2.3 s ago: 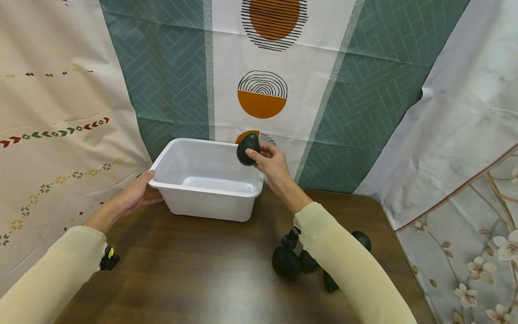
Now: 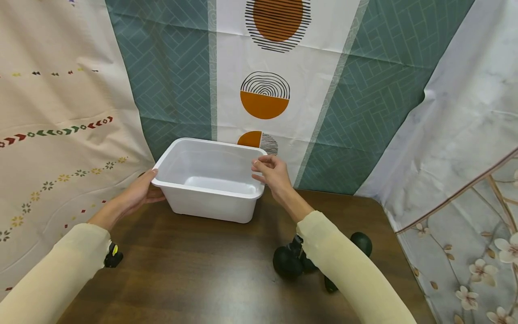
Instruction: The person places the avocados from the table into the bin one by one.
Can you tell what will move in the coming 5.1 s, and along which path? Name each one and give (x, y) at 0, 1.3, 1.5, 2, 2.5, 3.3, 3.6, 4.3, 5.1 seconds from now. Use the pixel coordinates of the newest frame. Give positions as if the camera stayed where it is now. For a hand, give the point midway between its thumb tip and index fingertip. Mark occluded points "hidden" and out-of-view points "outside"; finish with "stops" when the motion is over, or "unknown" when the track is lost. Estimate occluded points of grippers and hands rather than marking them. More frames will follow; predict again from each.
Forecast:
right hand: (253, 160) (268, 176) (270, 180) (271, 192) (271, 204) (274, 230) (276, 244) (278, 260) (274, 261)

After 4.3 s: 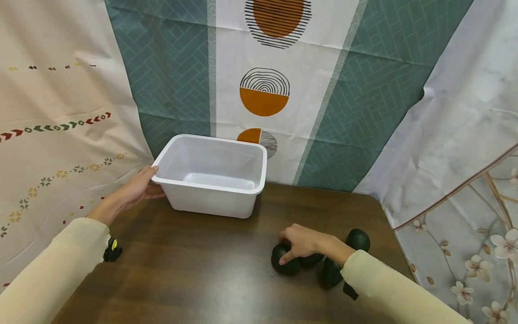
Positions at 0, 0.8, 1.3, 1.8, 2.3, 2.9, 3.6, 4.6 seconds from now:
dark green avocado: (285, 259) (283, 260) (279, 256) (273, 247) (270, 242) (275, 227) (282, 210) (279, 197)
right hand: (277, 257) (273, 257) (271, 255) (267, 247) (263, 241) (269, 228) (277, 211) (273, 196)

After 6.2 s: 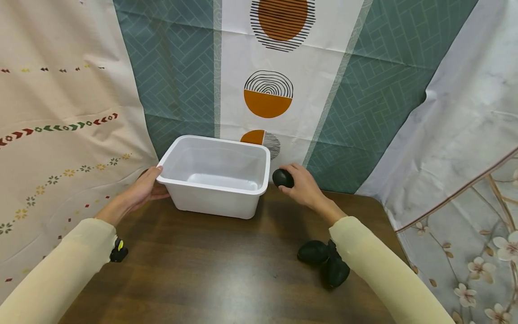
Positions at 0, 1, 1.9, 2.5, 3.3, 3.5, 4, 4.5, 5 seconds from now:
dark green avocado: (283, 179) (279, 172) (266, 168) (256, 166) (255, 157) (255, 158) (255, 161) stops
right hand: (277, 177) (272, 170) (259, 166) (250, 164) (252, 154) (252, 153) (254, 156) stops

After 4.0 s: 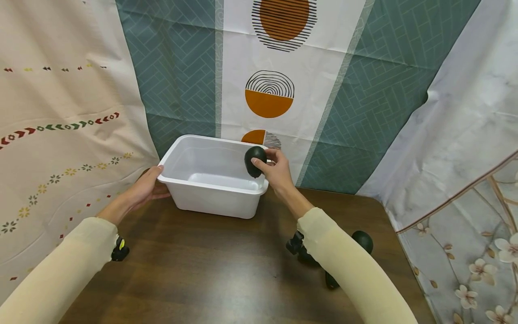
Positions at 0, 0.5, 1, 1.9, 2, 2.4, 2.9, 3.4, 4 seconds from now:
right hand: (255, 156) (254, 158) (257, 158) (260, 162) (261, 163) (265, 170) (274, 180) (279, 192) (285, 208)

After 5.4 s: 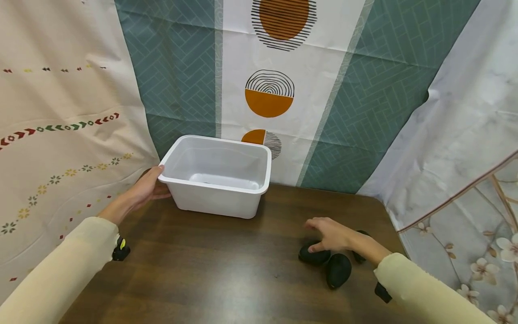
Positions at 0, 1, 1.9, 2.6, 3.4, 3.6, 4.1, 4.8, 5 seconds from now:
dark green avocado: (314, 254) (312, 253) (311, 252) (310, 251) (299, 237) (295, 234) (286, 229) (285, 213) (286, 208)
right hand: (303, 240) (309, 254) (309, 253) (308, 251) (296, 236) (292, 234) (283, 230) (281, 215) (281, 209)

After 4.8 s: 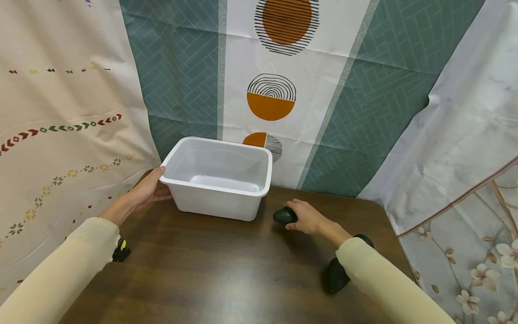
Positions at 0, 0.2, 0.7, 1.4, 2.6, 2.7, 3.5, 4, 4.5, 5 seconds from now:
dark green avocado: (286, 216) (287, 211) (286, 203) (285, 197) (286, 189) (286, 189) (287, 182) (287, 177) (283, 174) (276, 171)
right hand: (281, 218) (282, 212) (282, 203) (281, 197) (282, 189) (283, 188) (283, 182) (283, 177) (279, 174) (273, 171)

